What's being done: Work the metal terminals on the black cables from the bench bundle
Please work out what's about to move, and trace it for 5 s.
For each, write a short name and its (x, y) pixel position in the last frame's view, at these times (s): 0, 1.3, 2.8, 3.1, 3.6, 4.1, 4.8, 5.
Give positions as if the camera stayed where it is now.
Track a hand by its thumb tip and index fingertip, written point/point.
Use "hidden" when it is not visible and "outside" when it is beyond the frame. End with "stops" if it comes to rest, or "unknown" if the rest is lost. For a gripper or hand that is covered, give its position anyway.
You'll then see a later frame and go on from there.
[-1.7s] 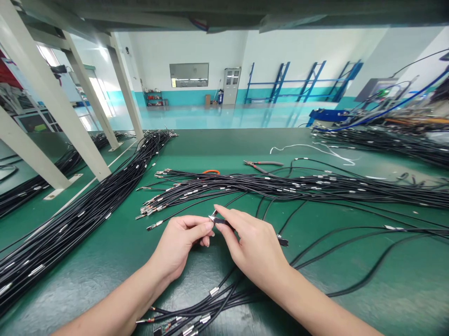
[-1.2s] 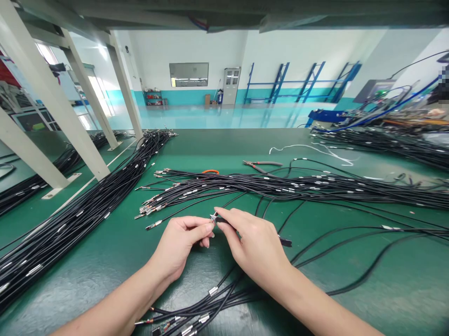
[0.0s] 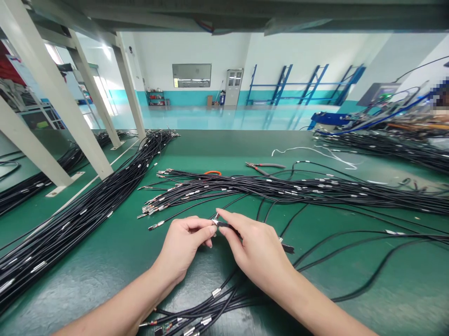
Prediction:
black craft knife: (224, 225) (224, 224) (221, 218) (220, 217) (219, 219) (219, 218) (219, 219) (221, 222)

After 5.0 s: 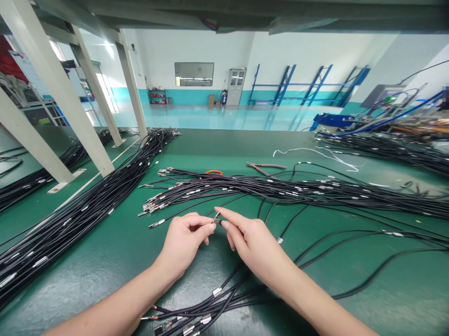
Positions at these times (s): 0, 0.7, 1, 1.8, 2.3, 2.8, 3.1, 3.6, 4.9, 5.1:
black craft knife: (222, 221) (240, 220) (242, 221) (234, 237) (228, 266) (220, 273) (239, 234) (252, 219) (242, 209) (232, 217)
black cable with metal terminal: (215, 220) (218, 215) (220, 219) (176, 212) (186, 298) hidden hidden hidden hidden hidden
black cable with metal terminal: (157, 224) (157, 224) (157, 224) (157, 224) (157, 224) (161, 221) (180, 182) (227, 218) (221, 221) (221, 221)
left hand: (216, 224)/(220, 227) (217, 222)/(218, 232) (219, 224)/(224, 217) (187, 215)/(179, 200) (170, 296)/(177, 310) (156, 218)/(155, 225) (175, 179)/(179, 184) (230, 221)/(230, 216) (216, 223)/(222, 225) (216, 223)/(219, 223)
right hand: (226, 221)/(214, 208) (224, 215)/(220, 217) (225, 214)/(226, 226) (220, 238)/(216, 236) (221, 282)/(217, 287) (209, 297)/(205, 283) (231, 228)/(220, 231) (234, 212)/(236, 224) (236, 210)/(236, 217) (231, 219)/(231, 228)

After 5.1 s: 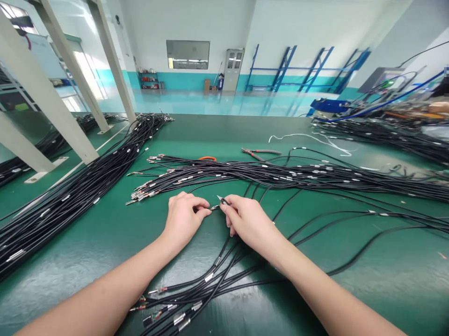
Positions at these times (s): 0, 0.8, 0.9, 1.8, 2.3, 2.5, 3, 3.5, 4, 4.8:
black craft knife: (225, 203) (219, 207) (219, 208) (259, 245) (261, 247) (261, 248) (237, 201) (239, 203) (246, 224) (210, 224)
black cable with metal terminal: (214, 207) (213, 204) (213, 204) (213, 205) (214, 205) (213, 205) (213, 211) (211, 206) (210, 199) (175, 218)
left hand: (208, 209)/(211, 209) (207, 206)/(211, 209) (207, 206)/(211, 209) (207, 205)/(212, 210) (207, 205)/(212, 210) (207, 206)/(212, 210) (207, 209)/(210, 213) (203, 190)/(205, 185) (219, 205)/(220, 205) (182, 224)/(186, 213)
right hand: (224, 204)/(224, 213) (221, 206)/(223, 218) (220, 206)/(222, 217) (219, 208)/(222, 218) (220, 208)/(221, 218) (219, 208)/(220, 217) (225, 204)/(227, 209) (220, 204)/(229, 213) (220, 197)/(225, 207) (205, 214)/(192, 208)

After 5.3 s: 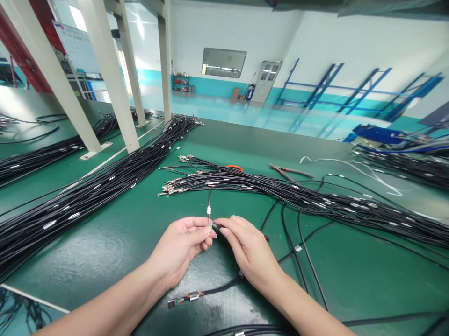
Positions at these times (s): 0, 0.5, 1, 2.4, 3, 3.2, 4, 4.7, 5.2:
black craft knife: (220, 228) (216, 227) (214, 227) (211, 229) (233, 216) (247, 226) hidden hidden hidden
black cable with metal terminal: (210, 218) (210, 220) (210, 220) (211, 223) (209, 220) (211, 220) (261, 207) (254, 210) (252, 211)
left hand: (216, 228)/(212, 223) (216, 229)/(214, 225) (213, 232)/(215, 226) (210, 234)/(213, 226) (209, 233)/(211, 226) (214, 229)/(214, 224) (261, 210)/(273, 206) (253, 217)/(255, 209) (253, 216)/(251, 209)
right hand: (224, 227)/(213, 224) (222, 228)/(212, 229) (223, 228)/(213, 231) (222, 230)/(214, 231) (242, 216)/(231, 214) (230, 223)/(229, 216) (270, 206)/(266, 218) (264, 207)/(263, 220) (262, 207)/(262, 220)

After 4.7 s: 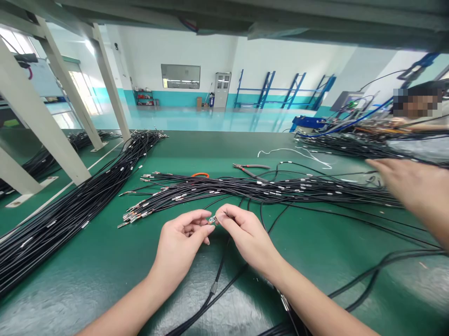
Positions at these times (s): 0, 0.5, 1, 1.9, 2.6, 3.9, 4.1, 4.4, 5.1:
black craft knife: hidden hidden hidden hidden hidden (204, 217) (214, 226) stops
black cable with metal terminal: (213, 219) (211, 221) (212, 221) (211, 221) (210, 219) (165, 190) (164, 189) (166, 188) (172, 190)
orange-handled scissors: (200, 175) (200, 175) (200, 175) (200, 175) (200, 175) (200, 175) (200, 175) (198, 177) (232, 173)
left hand: (213, 226)/(214, 217) (213, 225)/(212, 218) (213, 225)/(211, 222) (210, 224)/(211, 222) (205, 221)/(210, 220) (165, 189)/(173, 189) (160, 188)/(169, 188) (162, 187)/(172, 188) (169, 193)/(178, 192)
right hand: (220, 213)/(222, 227) (219, 214)/(221, 227) (219, 213)/(222, 227) (218, 214)/(222, 227) (217, 214)/(220, 228) (214, 220)/(202, 217) (199, 177)/(195, 182) (191, 171)/(193, 170) (237, 162)/(233, 168)

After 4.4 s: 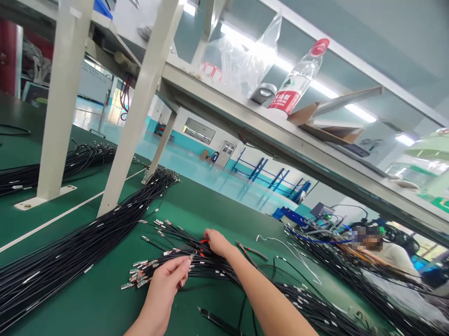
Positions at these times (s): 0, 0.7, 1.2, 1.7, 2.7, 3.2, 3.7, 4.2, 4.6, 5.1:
black cable with metal terminal: (191, 258) (197, 264) (222, 307) (231, 326) (223, 326) (217, 313) stops
orange-handled scissors: (205, 244) (249, 263) (262, 295) outside outside outside outside stops
left hand: (192, 259)/(193, 257) (198, 269)/(197, 265) (216, 305)/(220, 307) (221, 317)/(227, 323) (229, 332)/outside (224, 320)/(220, 328) (224, 327)/(221, 331) (222, 329)/outside stops
right hand: (202, 235)/(203, 234) (258, 257)/(254, 261) (271, 289)/(271, 291) outside/(255, 326) (232, 332)/(240, 323) outside/(246, 335) outside outside outside outside

